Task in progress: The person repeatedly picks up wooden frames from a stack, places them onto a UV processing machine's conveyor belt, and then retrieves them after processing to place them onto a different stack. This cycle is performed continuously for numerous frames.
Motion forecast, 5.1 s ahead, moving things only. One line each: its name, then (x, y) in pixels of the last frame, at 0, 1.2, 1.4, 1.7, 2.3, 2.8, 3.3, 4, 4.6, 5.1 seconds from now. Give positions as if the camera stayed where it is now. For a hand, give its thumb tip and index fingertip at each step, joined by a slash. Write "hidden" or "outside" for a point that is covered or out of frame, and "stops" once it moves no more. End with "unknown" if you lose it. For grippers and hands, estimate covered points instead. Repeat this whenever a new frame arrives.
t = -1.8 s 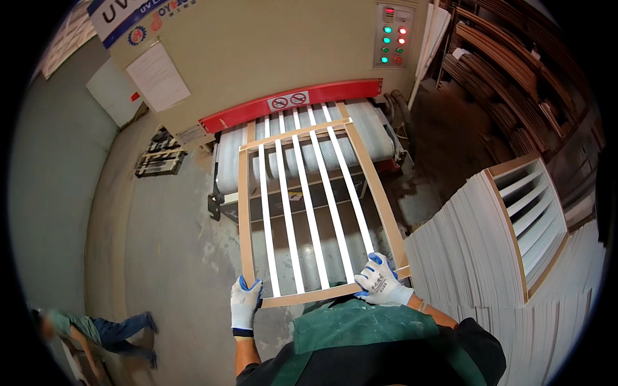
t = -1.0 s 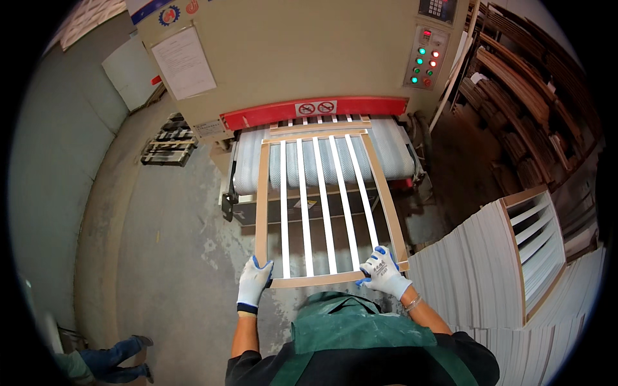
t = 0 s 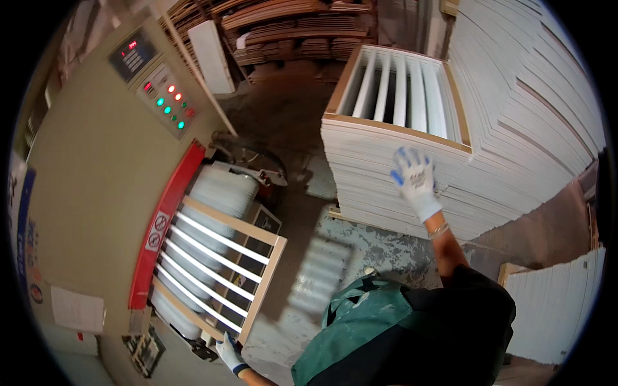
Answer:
wooden frame with white slats: (212, 265) (202, 247) (202, 247) (202, 247) (202, 247) (202, 247) (202, 247) hidden hidden hidden
wooden frame with white slats: (401, 94) (380, 145) (365, 160) (325, 187) (311, 266) (306, 266) (307, 262) (286, 260) (285, 260) (314, 260)
wooden frame with white slats: hidden (435, 101) (435, 101) (435, 101) (435, 101) (435, 101) (435, 101) (435, 101) (461, 94) (464, 136)
left hand: (224, 333)/(223, 333) (309, 209)/(301, 211) (304, 239)/(298, 243) (307, 293)/(302, 297) (344, 350)/(343, 355) (336, 343)/(334, 350) (333, 334)/(325, 338) (294, 331)/(294, 336) (295, 309)/(272, 313) (413, 164)/(394, 153)
right hand: (390, 177)/(395, 156) (414, 253)/(405, 230) (414, 260)/(400, 243) (415, 258)/(396, 251) (399, 267)/(383, 274) (390, 267)/(373, 271) (382, 261)/(366, 262) (422, 215)/(417, 198) (481, 152)/(489, 144) (489, 225)/(495, 209)

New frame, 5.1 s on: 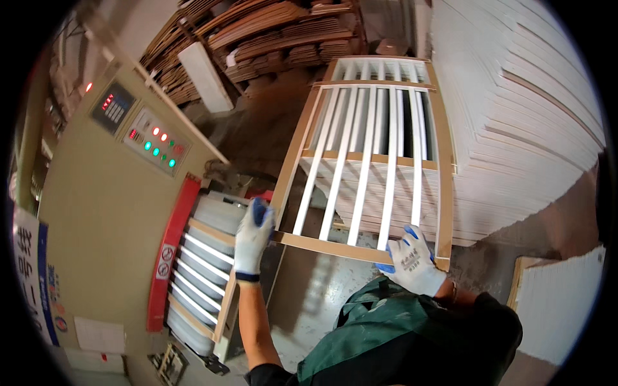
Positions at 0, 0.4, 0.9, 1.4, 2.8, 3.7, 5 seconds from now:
wooden frame with white slats: (367, 162) (354, 179) (285, 260) (293, 303) (280, 295) (275, 281) (364, 274)
wooden frame with white slats: (377, 106) (377, 106) (377, 106) (377, 106) (377, 106) (435, 78) (408, 214)
left hand: (271, 211)/(262, 203) (294, 256)/(286, 258) (301, 344)/(299, 349) (343, 374)/(343, 379) (318, 356)/(319, 361) (298, 295)/(278, 296) (426, 320)/(421, 327)
right hand: (382, 265)/(394, 246) (392, 280)/(386, 251) (391, 292)/(366, 281) (393, 294)/(368, 297) (407, 255)/(393, 245) (463, 140)/(466, 133) (482, 222)/(474, 218)

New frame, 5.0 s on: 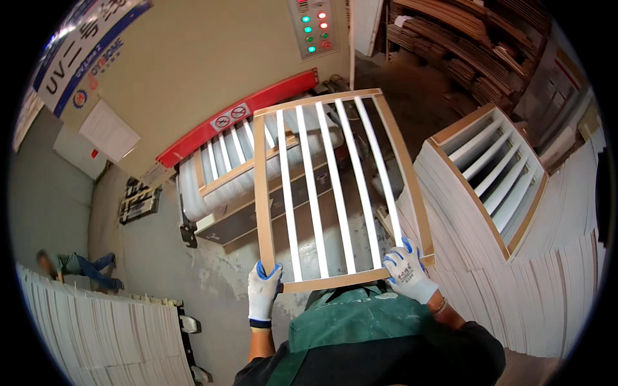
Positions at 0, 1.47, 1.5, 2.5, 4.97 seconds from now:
wooden frame with white slats: (335, 188) (302, 203) (303, 204) (300, 183) hidden
left hand: (279, 268)/(274, 271) (262, 284)/(260, 290) (263, 283)/(261, 290) (247, 256)/(251, 263) unknown
right hand: (389, 278)/(387, 266) (361, 264)/(359, 254) (361, 263)/(359, 254) (507, 248)/(517, 238) unknown

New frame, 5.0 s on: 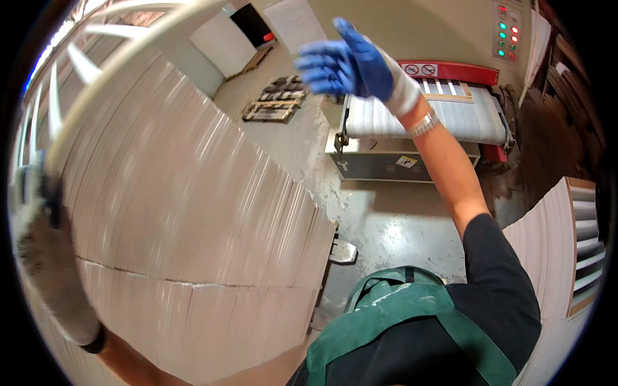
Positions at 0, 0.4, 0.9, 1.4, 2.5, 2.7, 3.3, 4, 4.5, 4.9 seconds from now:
wooden frame with white slats: hidden (194, 115) (408, 141) (437, 131) (429, 115) (430, 106) (436, 86) stops
wooden frame with white slats: hidden hidden hidden hidden hidden hidden hidden (339, 61) (444, 153) (446, 140)
right hand: (344, 27)/(310, 53) (290, 122)/(295, 110) (457, 173)/(462, 170) (485, 156)/(494, 148) (474, 142)/(482, 126) (433, 125)/(437, 106) outside (433, 141)/(437, 136) (494, 217)/(499, 218) (494, 195)/(501, 195)

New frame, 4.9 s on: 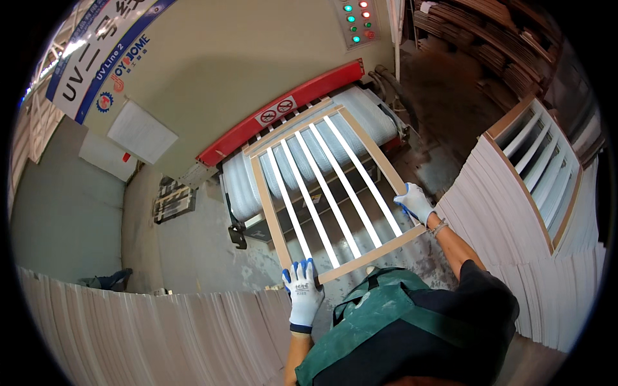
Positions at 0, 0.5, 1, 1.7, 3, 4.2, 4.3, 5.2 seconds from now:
wooden frame with white slats: (326, 188) (322, 175) (333, 154) (286, 172) (144, 180) (144, 180) hidden hidden
wooden frame with white slats: hidden hidden hidden hidden (126, 243) (244, 216) (241, 215) (266, 187)
left hand: (321, 284)/(310, 260) (316, 261)/(307, 239) (164, 319)/(132, 307) unknown
right hand: (397, 198)/(403, 191) (390, 179)/(390, 159) (395, 153)/(391, 136) (259, 196)/(239, 185) (229, 247)/(230, 235) (346, 229)/(350, 195) (349, 220)/(349, 190) (327, 182)/(330, 162)

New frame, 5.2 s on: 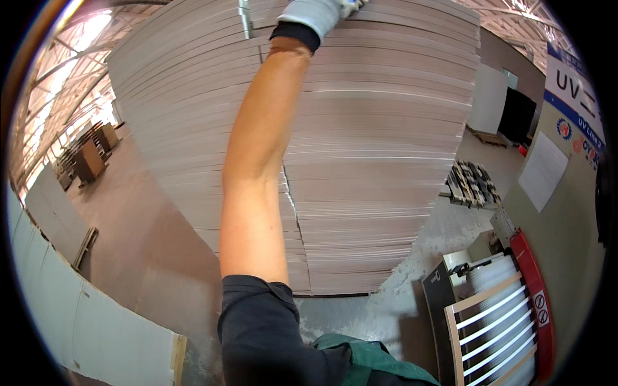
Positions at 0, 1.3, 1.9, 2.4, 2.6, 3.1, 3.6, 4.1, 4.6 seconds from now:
wooden frame with white slats: (494, 338) (538, 211) (538, 211) (538, 211) (538, 211) (538, 211) hidden hidden hidden
wooden frame with white slats: (357, 4) (425, 99) (483, 211) (468, 256) (470, 260) (477, 268) (479, 285) (493, 277) (480, 207)
left hand: outside (361, 227)/(384, 197) (320, 190)/(347, 155) (355, 204)/(384, 190) (359, 208)/(390, 194) (378, 224)/(405, 210) (383, 136)/(394, 117) outside outside
right hand: outside (523, 198)/(523, 184) (470, 326)/(476, 327) (445, 342)/(447, 350) (447, 341)/(448, 350) (458, 350)/(485, 358) (472, 355)/(497, 355) (494, 337)/(515, 336) (482, 142)/(486, 138)

